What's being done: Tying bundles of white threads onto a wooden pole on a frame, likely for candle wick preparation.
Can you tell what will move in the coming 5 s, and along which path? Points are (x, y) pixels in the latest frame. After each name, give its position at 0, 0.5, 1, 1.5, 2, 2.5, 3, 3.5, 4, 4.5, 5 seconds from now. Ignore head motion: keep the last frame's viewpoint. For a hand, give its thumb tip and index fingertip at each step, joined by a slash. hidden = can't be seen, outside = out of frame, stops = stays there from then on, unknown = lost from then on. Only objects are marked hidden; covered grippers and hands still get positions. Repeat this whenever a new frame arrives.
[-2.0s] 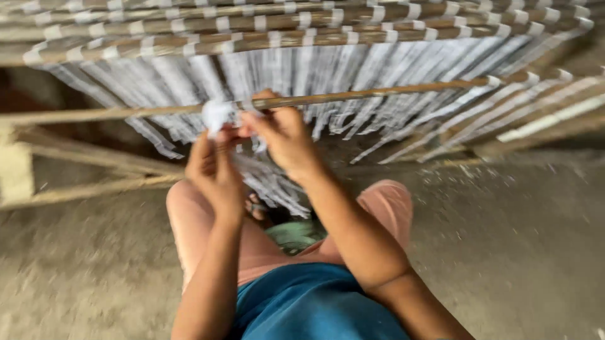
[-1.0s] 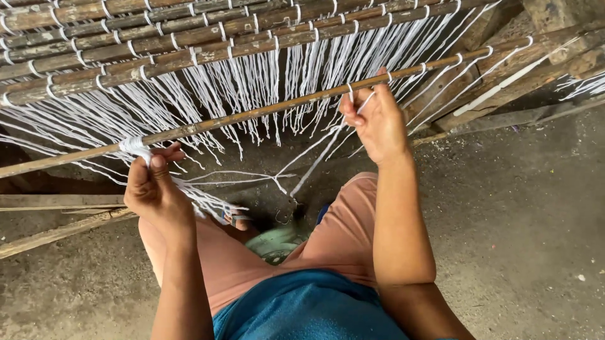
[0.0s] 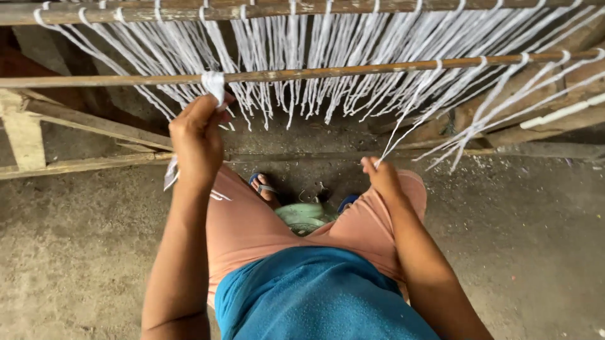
bundle of white threads: (216, 93) (224, 91) (221, 87) (222, 88) (225, 90) (222, 89) (203, 85) (214, 86) (204, 92) (205, 96) (210, 97)
pair of white threads: (416, 115) (427, 106) stops
pair of white threads: hidden hidden hidden hidden hidden (225, 97) (229, 88) (254, 95) (290, 111) (359, 103) (358, 116)
left hand: (223, 104)/(232, 110) (225, 104)/(233, 97) (220, 103)/(229, 97) (225, 100)/(228, 96) (237, 102)/(230, 98) (231, 98)/(229, 92) (197, 94)/(205, 97) (219, 99)/(225, 92) (209, 105)/(216, 102) (209, 106)/(216, 106) (213, 118)/(210, 106)
right hand: (363, 158)/(367, 172) (265, 102)/(255, 97) (237, 78)/(238, 75) (228, 94)/(228, 91) (237, 90)/(237, 91) (230, 88)/(229, 85) (245, 86)/(246, 80) (258, 74)/(256, 50) (309, 80)/(283, 101) (398, 73)/(354, 95) (312, 139)/(312, 152)

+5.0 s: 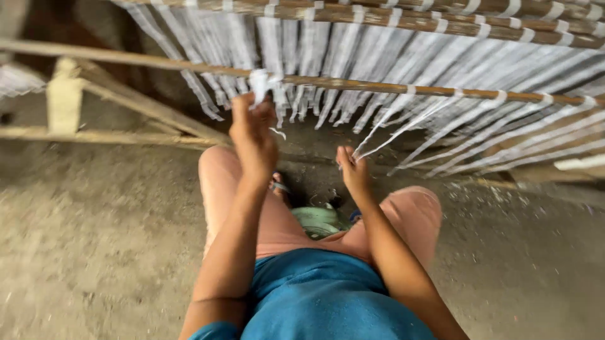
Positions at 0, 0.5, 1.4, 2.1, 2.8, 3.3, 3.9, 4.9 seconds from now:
bundle of white threads: (259, 91) (260, 83) (264, 83) (236, 77) (256, 96) (256, 101) (255, 99) (256, 96)
pair of white threads: (392, 130) (404, 121) stops
pair of white threads: hidden hidden hidden (270, 105) (224, 134) (255, 115) (269, 118) (271, 125)
left hand: (257, 111)/(258, 99) (257, 98)/(272, 92) (259, 102)/(270, 103) (234, 81)/(251, 82) (282, 111)/(285, 103) (290, 118)/(287, 113) (279, 107)/(288, 107) (272, 107)/(272, 107)
right hand: (341, 146)/(338, 159) (281, 92)/(276, 86) (280, 80)/(280, 78) (323, 85)/(319, 81) (282, 143)/(287, 137) (296, 95)/(295, 100) (307, 104)/(303, 109) (293, 107)/(293, 107)

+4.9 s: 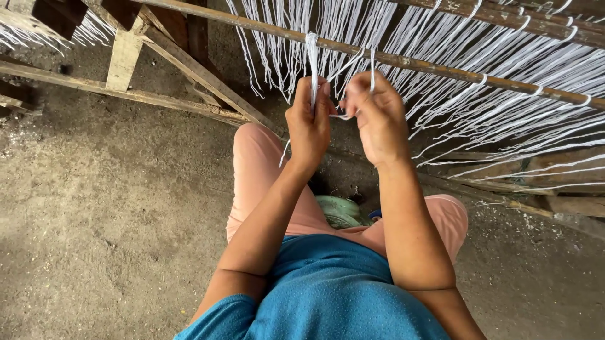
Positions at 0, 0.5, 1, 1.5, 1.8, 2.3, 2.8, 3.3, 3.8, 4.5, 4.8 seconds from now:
bundle of white threads: (314, 76) (306, 71) (306, 72) (309, 70) (312, 65) (288, 51) (281, 56) (267, 49) (262, 39) (254, 38) (253, 38)
pair of white threads: (361, 93) (388, 87) (400, 96) (376, 113) (360, 94) (360, 94) hidden hidden hidden hidden hidden
pair of white threads: hidden hidden hidden hidden hidden (314, 66) (322, 64) (321, 64) (303, 64) (302, 81) (313, 80)
left hand: (327, 89)/(327, 89) (306, 85)/(321, 75) (309, 87)/(324, 80) (308, 90)/(322, 87) (305, 85)/(315, 82) (278, 63)/(282, 63) (275, 76)/(280, 74) (259, 55)/(266, 58) (259, 49)/(266, 53) (257, 47)/(264, 55) (256, 48)/(262, 55)
right hand: (351, 91)/(350, 91) (387, 68)/(359, 76) (440, 70)/(385, 85) (332, 142)/(335, 157) (329, 191)/(335, 196) (320, 64)/(320, 63) (289, 60)/(294, 50) (301, 56)/(306, 49) (285, 61)/(275, 59) (313, 51)/(285, 71) (338, 57)/(303, 65)

